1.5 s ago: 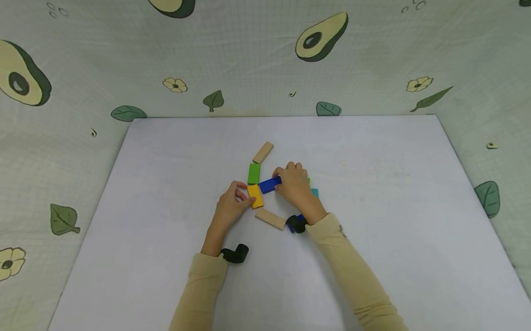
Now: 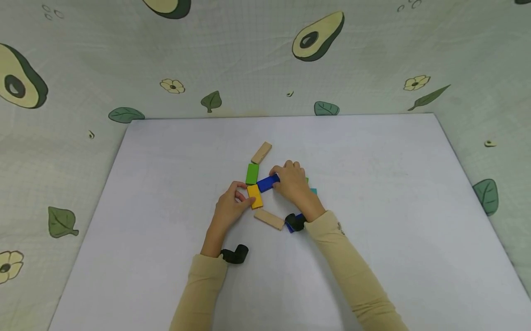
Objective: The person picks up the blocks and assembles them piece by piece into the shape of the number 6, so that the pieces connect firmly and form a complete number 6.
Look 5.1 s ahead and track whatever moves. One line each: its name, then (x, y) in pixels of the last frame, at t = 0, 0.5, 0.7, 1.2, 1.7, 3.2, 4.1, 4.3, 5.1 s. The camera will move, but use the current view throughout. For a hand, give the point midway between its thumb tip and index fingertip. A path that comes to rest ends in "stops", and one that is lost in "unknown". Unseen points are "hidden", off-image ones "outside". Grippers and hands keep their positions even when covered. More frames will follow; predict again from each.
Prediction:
right hand: (273, 179) (295, 166) (301, 172) (305, 179) (305, 179) (301, 177) (314, 185) (317, 191) (316, 195)

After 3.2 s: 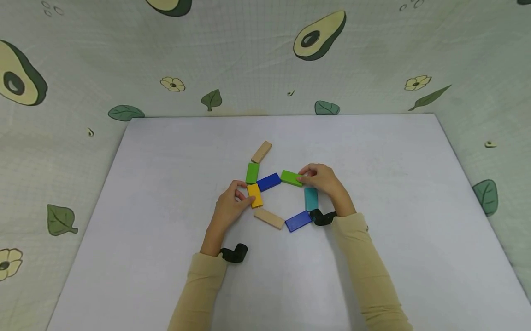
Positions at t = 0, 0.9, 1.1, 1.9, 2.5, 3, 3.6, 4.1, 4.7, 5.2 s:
right hand: (301, 177) (314, 185) (317, 190) (316, 194) (314, 192) (313, 192) (313, 192) (317, 195) (314, 208) (314, 207)

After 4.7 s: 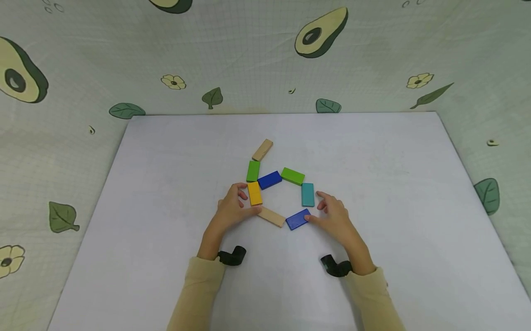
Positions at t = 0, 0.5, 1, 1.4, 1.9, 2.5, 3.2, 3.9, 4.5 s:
left hand: (254, 198) (254, 198) (253, 198) (253, 198) (253, 197) (244, 185) (247, 174) stops
right hand: (315, 206) (314, 206) (314, 205) (314, 205) (314, 204) (316, 190) (289, 151) (270, 143) (270, 144)

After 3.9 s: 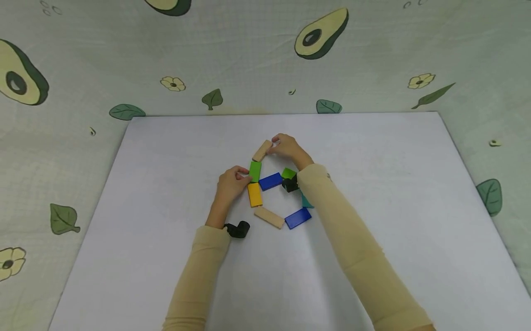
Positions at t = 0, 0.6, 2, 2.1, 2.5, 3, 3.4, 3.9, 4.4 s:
right hand: (271, 145) (271, 145) (278, 145) (281, 147) (282, 168) (274, 180) (276, 177) (286, 169) (296, 176)

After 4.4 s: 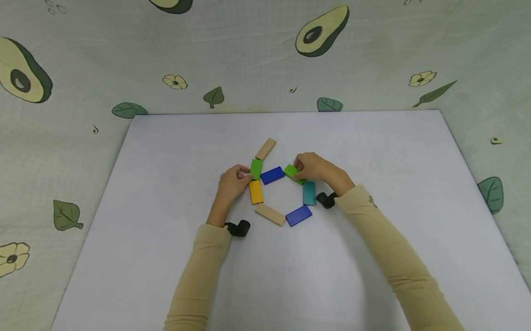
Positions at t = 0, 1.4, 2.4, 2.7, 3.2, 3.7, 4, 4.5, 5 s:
left hand: (251, 174) (251, 174) (251, 174) (250, 175) (250, 188) (252, 194) (252, 194) (250, 193) (256, 211)
right hand: (296, 173) (299, 175) (314, 191) (312, 193) (313, 192) (307, 205) (299, 219) (296, 222) (295, 223)

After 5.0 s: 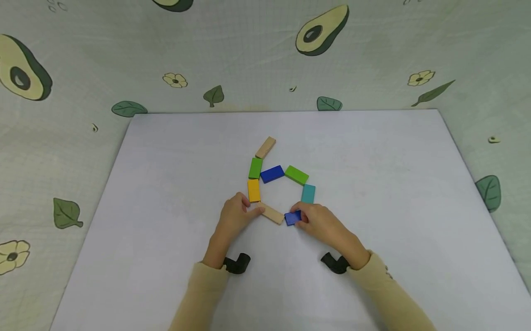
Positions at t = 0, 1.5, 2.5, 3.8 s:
right hand: (295, 221) (294, 224) (293, 222) (314, 194)

